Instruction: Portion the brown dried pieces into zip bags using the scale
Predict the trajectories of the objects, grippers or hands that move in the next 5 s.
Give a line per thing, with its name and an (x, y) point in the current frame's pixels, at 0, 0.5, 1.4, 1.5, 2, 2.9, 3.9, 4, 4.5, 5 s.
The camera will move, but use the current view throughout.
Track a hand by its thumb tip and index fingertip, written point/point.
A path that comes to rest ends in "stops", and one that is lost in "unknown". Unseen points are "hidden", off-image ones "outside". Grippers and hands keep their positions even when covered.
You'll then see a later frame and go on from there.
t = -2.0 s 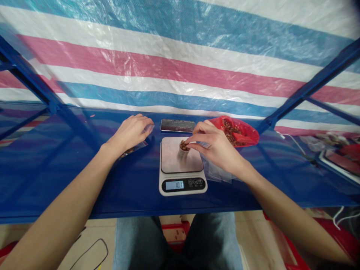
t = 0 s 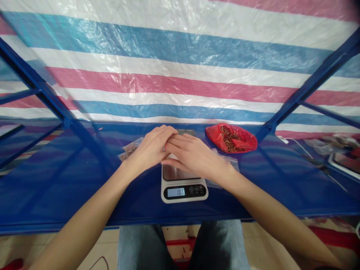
small clear plastic cup: (184, 157) (184, 157) (181, 147) (180, 145) (173, 140) (206, 129) hidden hidden hidden hidden
clear zip bag: (163, 142) (161, 139) (168, 146) (168, 147) (166, 145) (160, 143) (188, 144) (190, 135) (195, 142) (190, 146)
left hand: (168, 146)/(177, 140) (165, 140)/(166, 139) (171, 147)/(172, 145) (171, 147)/(172, 145) (171, 146)/(171, 139) (169, 131)/(165, 127) (204, 142)/(190, 128) (203, 145)/(192, 134) (200, 140)/(197, 140) (187, 131)/(188, 139)
right hand: (162, 163)/(163, 153) (188, 145)/(181, 140) (178, 153)/(180, 144) (177, 152)/(180, 141) (172, 145)/(164, 139) (209, 120)/(207, 125) (196, 125)/(197, 132) (202, 122)/(202, 131) (202, 129)/(203, 139) (198, 133)/(198, 143)

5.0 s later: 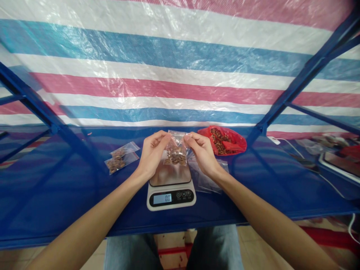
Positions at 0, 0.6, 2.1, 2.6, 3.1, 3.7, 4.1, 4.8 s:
clear zip bag: (177, 149) (175, 151) (177, 156) (174, 155) (170, 151) (119, 149) (125, 152) (125, 152)
left hand: (172, 135)/(175, 143) (172, 135)/(172, 142) (178, 139)/(175, 144) (179, 140)/(174, 146) (169, 131)/(162, 138) (128, 132)/(124, 132) (123, 139)/(124, 134) (123, 134)/(126, 134)
right hand: (184, 137)/(184, 146) (183, 139)/(183, 147) (181, 140)/(180, 149) (178, 142)/(180, 148) (186, 136)/(188, 144) (217, 134)/(217, 133) (227, 146)/(224, 151) (221, 145)/(216, 145)

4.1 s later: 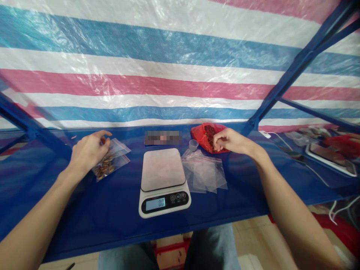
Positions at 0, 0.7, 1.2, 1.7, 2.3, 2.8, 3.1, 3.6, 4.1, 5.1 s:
right hand: (221, 144)/(218, 149) (216, 142)/(211, 143) (212, 130)/(208, 129) (193, 141)/(191, 139) (192, 144)/(189, 141) (196, 137)/(189, 134) (193, 138)/(190, 139) (179, 144)/(183, 144) (191, 136)/(192, 136) (203, 138)/(203, 141)

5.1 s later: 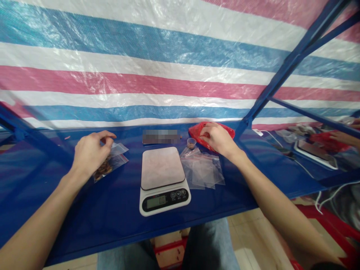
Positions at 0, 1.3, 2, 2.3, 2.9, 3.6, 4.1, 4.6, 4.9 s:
right hand: (201, 136)/(200, 139) (189, 135)/(189, 138) (207, 136)/(201, 132) (210, 133)/(203, 129) (210, 128)/(206, 128) (194, 140)/(190, 142) (190, 140)/(187, 139) (189, 140)/(189, 140) (190, 136)/(189, 138)

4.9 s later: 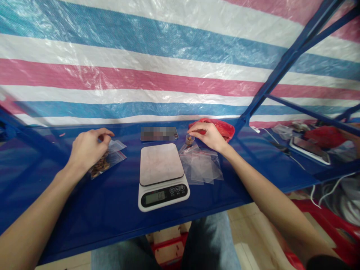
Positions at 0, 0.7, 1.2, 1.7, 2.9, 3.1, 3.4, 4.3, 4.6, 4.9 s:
right hand: (189, 133)/(188, 134) (187, 147)/(188, 150) (191, 135)/(189, 136) (209, 133)/(204, 129) (201, 126)/(199, 124) (191, 135)/(188, 133) (189, 135)/(187, 136) (189, 135)/(188, 136) stops

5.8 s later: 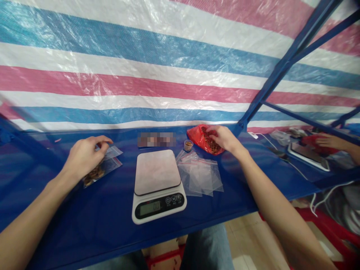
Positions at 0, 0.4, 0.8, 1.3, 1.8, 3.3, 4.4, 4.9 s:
right hand: (209, 135)/(204, 133) (204, 137)/(195, 132) (204, 136)/(196, 132) (202, 135)/(195, 134) (206, 130)/(204, 132) (188, 138)/(189, 137) (188, 143)/(186, 145) (187, 143)/(182, 139)

